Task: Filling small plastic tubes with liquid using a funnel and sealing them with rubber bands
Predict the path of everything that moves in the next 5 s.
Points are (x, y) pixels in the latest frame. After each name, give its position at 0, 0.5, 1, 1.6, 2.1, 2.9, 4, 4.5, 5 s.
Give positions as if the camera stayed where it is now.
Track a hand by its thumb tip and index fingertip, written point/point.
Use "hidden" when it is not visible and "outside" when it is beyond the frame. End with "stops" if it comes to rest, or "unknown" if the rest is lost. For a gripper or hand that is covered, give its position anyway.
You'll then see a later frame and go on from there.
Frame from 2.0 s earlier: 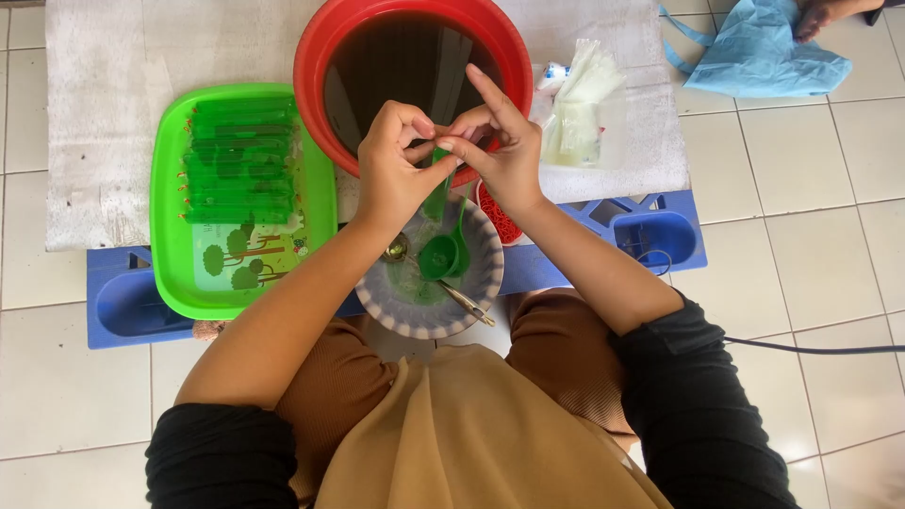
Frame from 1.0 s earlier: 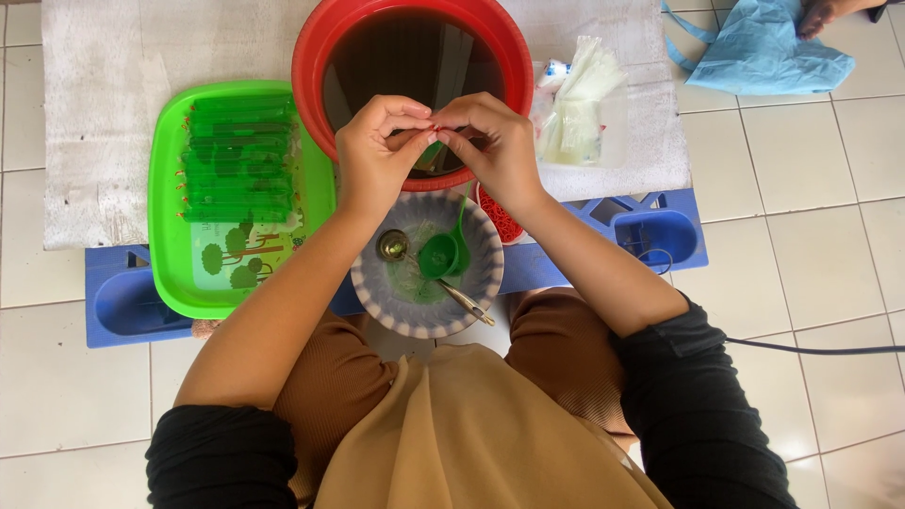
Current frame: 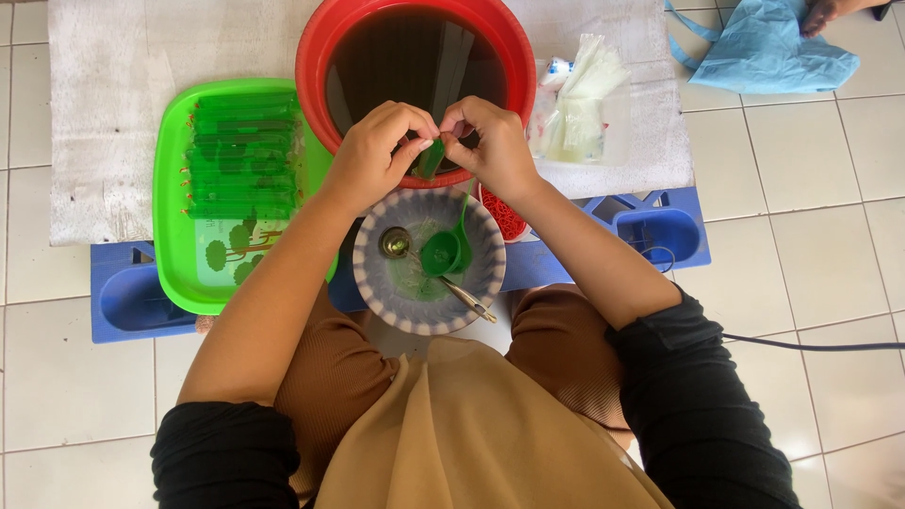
green filled plastic tube: (431, 157) (431, 178) (428, 181) (423, 162) (422, 158) (424, 152) (288, 195) (216, 242) (216, 231)
left hand: (429, 136)/(427, 140) (433, 132)/(427, 136) (432, 141)/(431, 137) (426, 113)/(408, 64) (431, 119)/(390, 65) (416, 107)/(362, 50) (282, 188)/(273, 155) (194, 239)/(195, 231) (235, 255)/(212, 226)
right hand: (441, 137)/(442, 131) (437, 148)/(445, 136) (439, 146)/(449, 141) (443, 139)/(449, 144) (442, 149)/(442, 157) (418, 150)/(424, 137) (314, 202)/(322, 191) (278, 250)/(262, 227) (275, 236)/(268, 237)

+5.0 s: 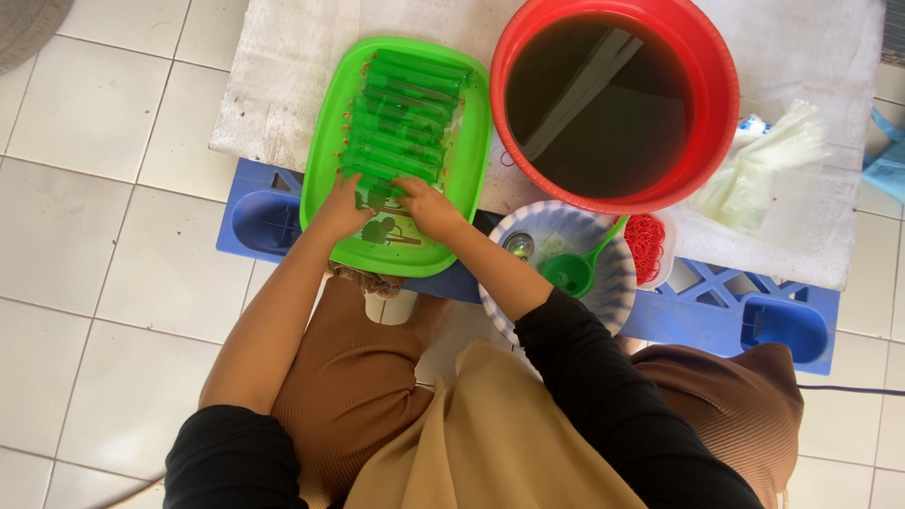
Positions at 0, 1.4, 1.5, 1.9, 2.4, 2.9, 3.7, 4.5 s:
left hand: (374, 213)/(359, 178) (642, 233)/(666, 222) (648, 231)/(671, 221) (665, 224)/(686, 215) (669, 222)/(688, 217) (664, 224)/(683, 217) stops
right hand: (407, 204)/(400, 203) (697, 207)/(693, 205) (697, 206)/(694, 204) (710, 217)/(741, 182) (717, 217)/(728, 201) (719, 208)/(716, 209) (720, 206)/(715, 200) (718, 209)/(724, 206)

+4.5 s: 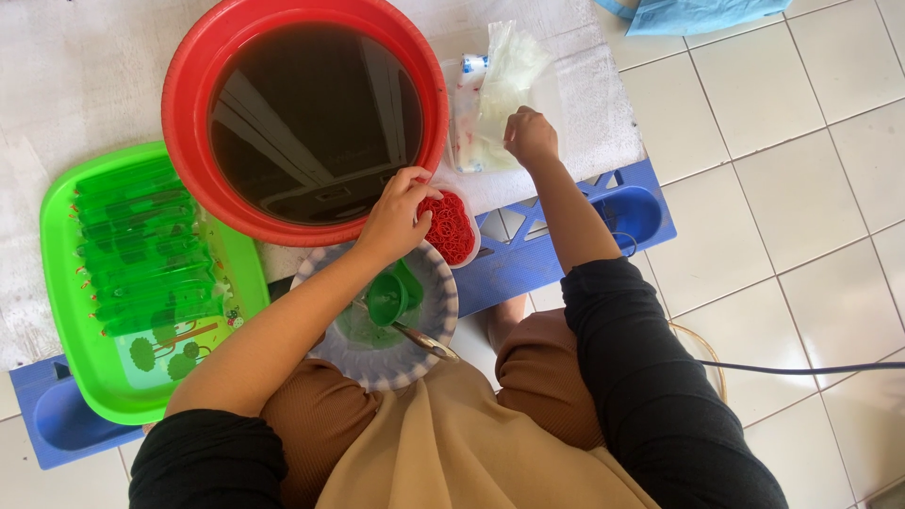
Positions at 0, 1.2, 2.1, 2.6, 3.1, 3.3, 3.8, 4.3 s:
clear plastic tube: hidden hidden (331, 187) (250, 266) (253, 268) (260, 262) (292, 296) (295, 310)
green plastic funnel: (385, 297) (385, 297) (385, 297) (385, 297) (374, 288) (340, 316) (317, 235) (329, 233)
left hand: (428, 215)/(438, 201) (428, 217)/(438, 202) (333, 178)/(339, 168) (230, 238)/(245, 230) (280, 270)/(271, 258) (282, 273)/(252, 257) (304, 290)/(294, 286) (295, 296)/(305, 287)
right hand: (509, 147)/(510, 142) (505, 130)/(524, 122) (346, 253)/(344, 239) (356, 303)/(331, 315) (400, 289)/(397, 290) (370, 329)/(363, 314) (342, 247)/(356, 236) (354, 240)/(364, 235)

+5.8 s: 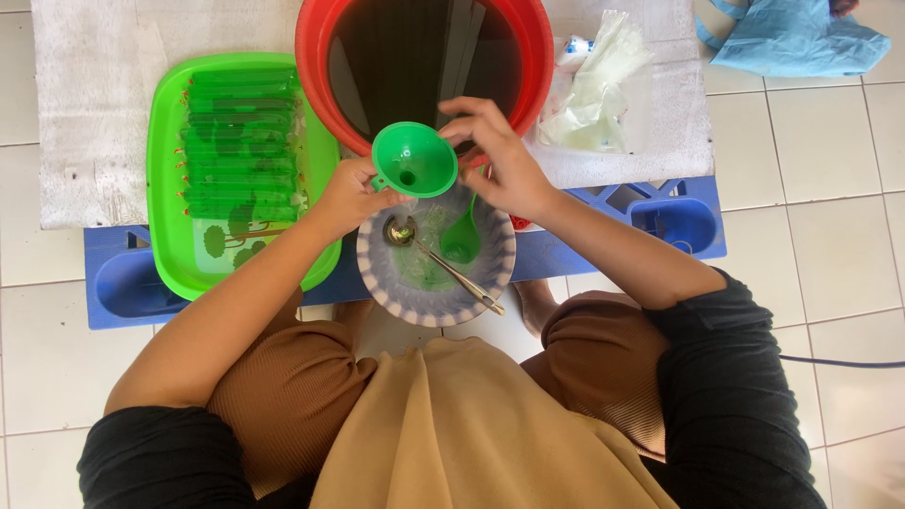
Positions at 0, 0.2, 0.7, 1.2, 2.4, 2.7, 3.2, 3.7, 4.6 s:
clear plastic tube: (402, 212) (403, 207) (405, 193) (416, 186) (422, 163) (423, 166) (421, 172) (421, 179) (419, 182)
green plastic funnel: (413, 160) (393, 154) (387, 149) (398, 143) (405, 107) (411, 111) (415, 124) stops
green plastic ladle: (465, 229) (465, 229) (469, 232) (500, 170) (477, 103) (482, 58) (460, 67) (480, 34) (474, 65)
left hand: (412, 195)/(412, 174) (399, 192)/(393, 172) (406, 186)/(398, 174) (416, 171)/(403, 162) (422, 138)/(416, 129) (424, 145)/(418, 137) (426, 148)/(418, 143) (425, 155)/(420, 139) (424, 160)/(422, 145)
right hand: (465, 168)/(444, 137) (473, 203)/(462, 200) (464, 211)/(468, 216) (521, 168)/(510, 168) (489, 113)/(485, 108) (498, 80)/(491, 67) (476, 96)/(464, 75) (505, 61)/(496, 45) (496, 85)/(492, 74)

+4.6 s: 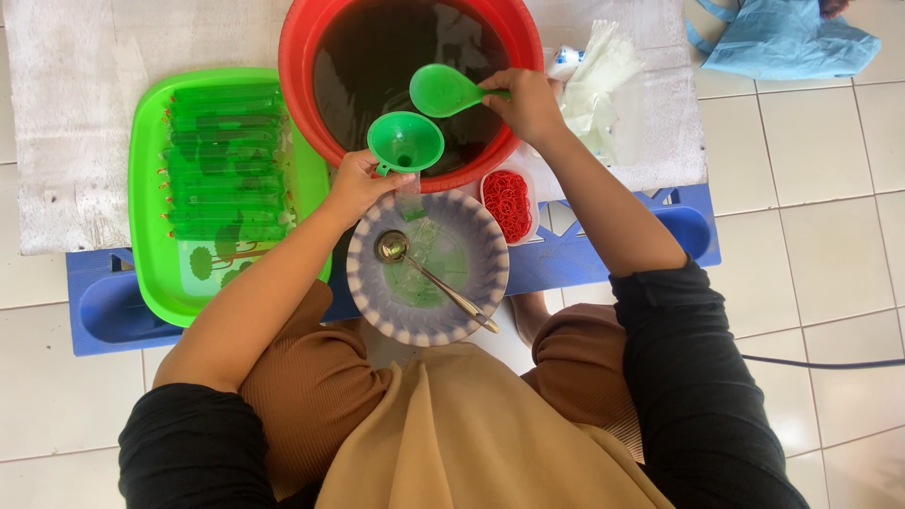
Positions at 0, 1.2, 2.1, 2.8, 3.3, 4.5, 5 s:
green plastic ladle: (458, 92) (478, 100) (456, 90) (430, 121) (466, 98) (436, 101) (445, 85)
right hand: (485, 99)/(480, 88) (513, 100)/(499, 91) (489, 97)/(480, 85) (467, 116)/(452, 100) (498, 106)/(487, 89) (472, 103)/(464, 91) (480, 92)/(473, 80)

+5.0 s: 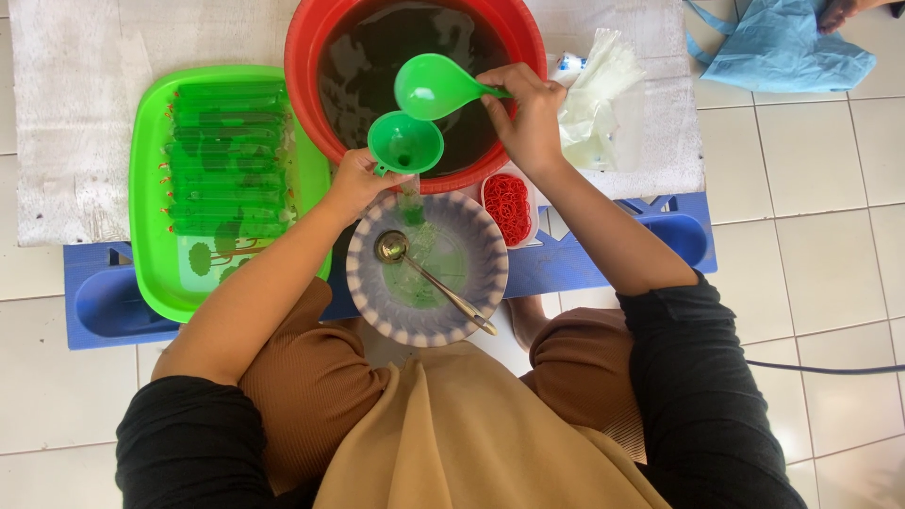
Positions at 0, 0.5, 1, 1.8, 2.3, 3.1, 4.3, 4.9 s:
green plastic ladle: (451, 88) (475, 124) (467, 112) (434, 116) (464, 84) (467, 111) (473, 105) (465, 123)
right hand: (485, 96)/(478, 84) (499, 124)/(492, 115) (492, 115)/(489, 109) (470, 116)/(461, 102) (497, 97)/(491, 82) (494, 116)/(490, 107) (505, 115)/(495, 103) (490, 127)/(486, 121)

